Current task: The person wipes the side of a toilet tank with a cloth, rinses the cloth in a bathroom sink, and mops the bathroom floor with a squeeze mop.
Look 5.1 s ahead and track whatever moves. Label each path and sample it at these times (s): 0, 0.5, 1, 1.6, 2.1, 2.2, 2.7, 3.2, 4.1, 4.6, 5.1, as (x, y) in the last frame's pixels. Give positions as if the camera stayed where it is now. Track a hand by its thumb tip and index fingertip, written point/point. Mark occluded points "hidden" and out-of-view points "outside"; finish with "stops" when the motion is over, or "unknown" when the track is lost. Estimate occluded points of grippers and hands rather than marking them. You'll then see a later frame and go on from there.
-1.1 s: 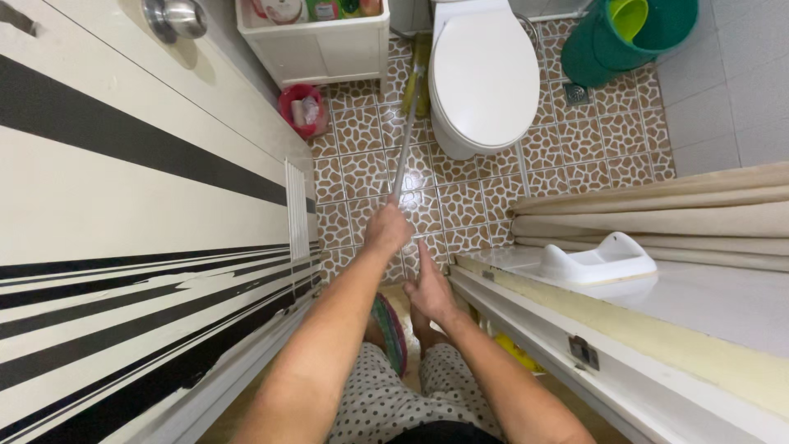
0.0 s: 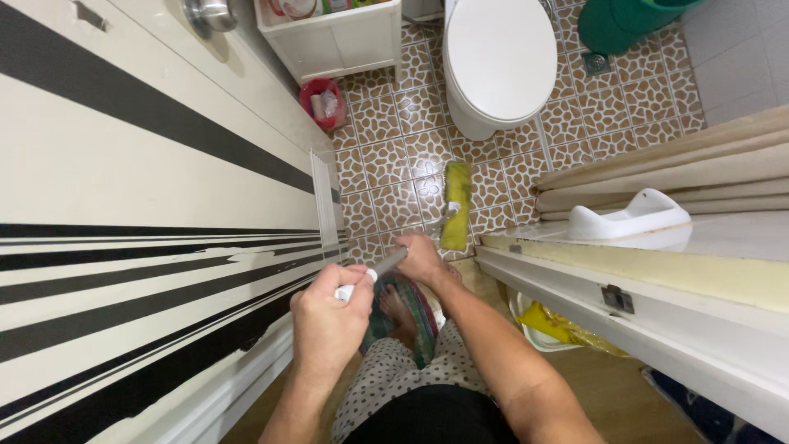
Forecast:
squeeze mop with yellow sponge head: (425, 237) (522, 196) (550, 152) (434, 57) (387, 15) (385, 12) (332, 46) (327, 73) (311, 267) (415, 275) (427, 259)
left hand: (370, 274)/(365, 276) (532, 206)/(515, 214) (556, 168)/(532, 171) (439, 81)/(422, 90) (378, 39)/(374, 48) (385, 43)/(378, 53) (326, 57)/(322, 70) (366, 134)/(360, 144) (291, 342)/(291, 361) (368, 344)/(365, 360) (404, 328)/(393, 343)
right hand: (393, 251)/(398, 251) (480, 214)/(488, 224) (512, 181)/(516, 192) (404, 140)/(409, 141) (381, 104)/(379, 99) (383, 102)/(385, 98) (346, 142)/(346, 142) (349, 147)/(355, 143) (316, 300)/(330, 294) (408, 288)/(414, 283) (408, 271)/(416, 274)

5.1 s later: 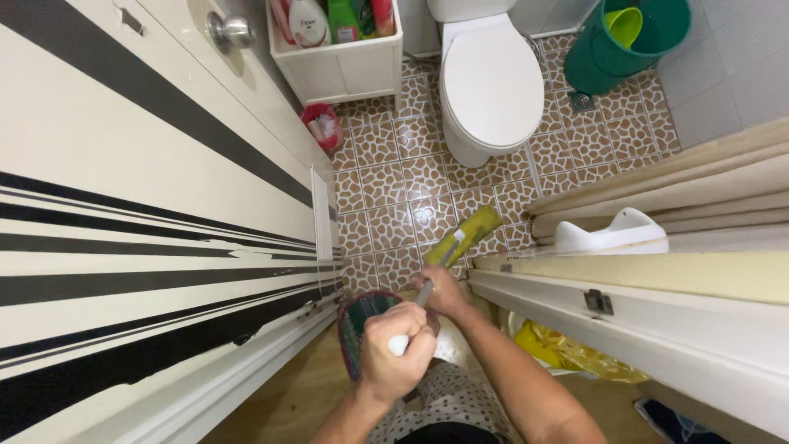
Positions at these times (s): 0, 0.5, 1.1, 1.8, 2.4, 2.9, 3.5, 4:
squeeze mop with yellow sponge head: (441, 266) (348, 265) (432, 286) outside outside outside outside hidden
left hand: (424, 327)/(415, 341) (378, 325)/(371, 346) (420, 350)/(401, 364) outside outside outside outside outside
right hand: (416, 286)/(424, 289) (342, 296)/(357, 294) (400, 287)/(410, 288) outside outside outside outside outside

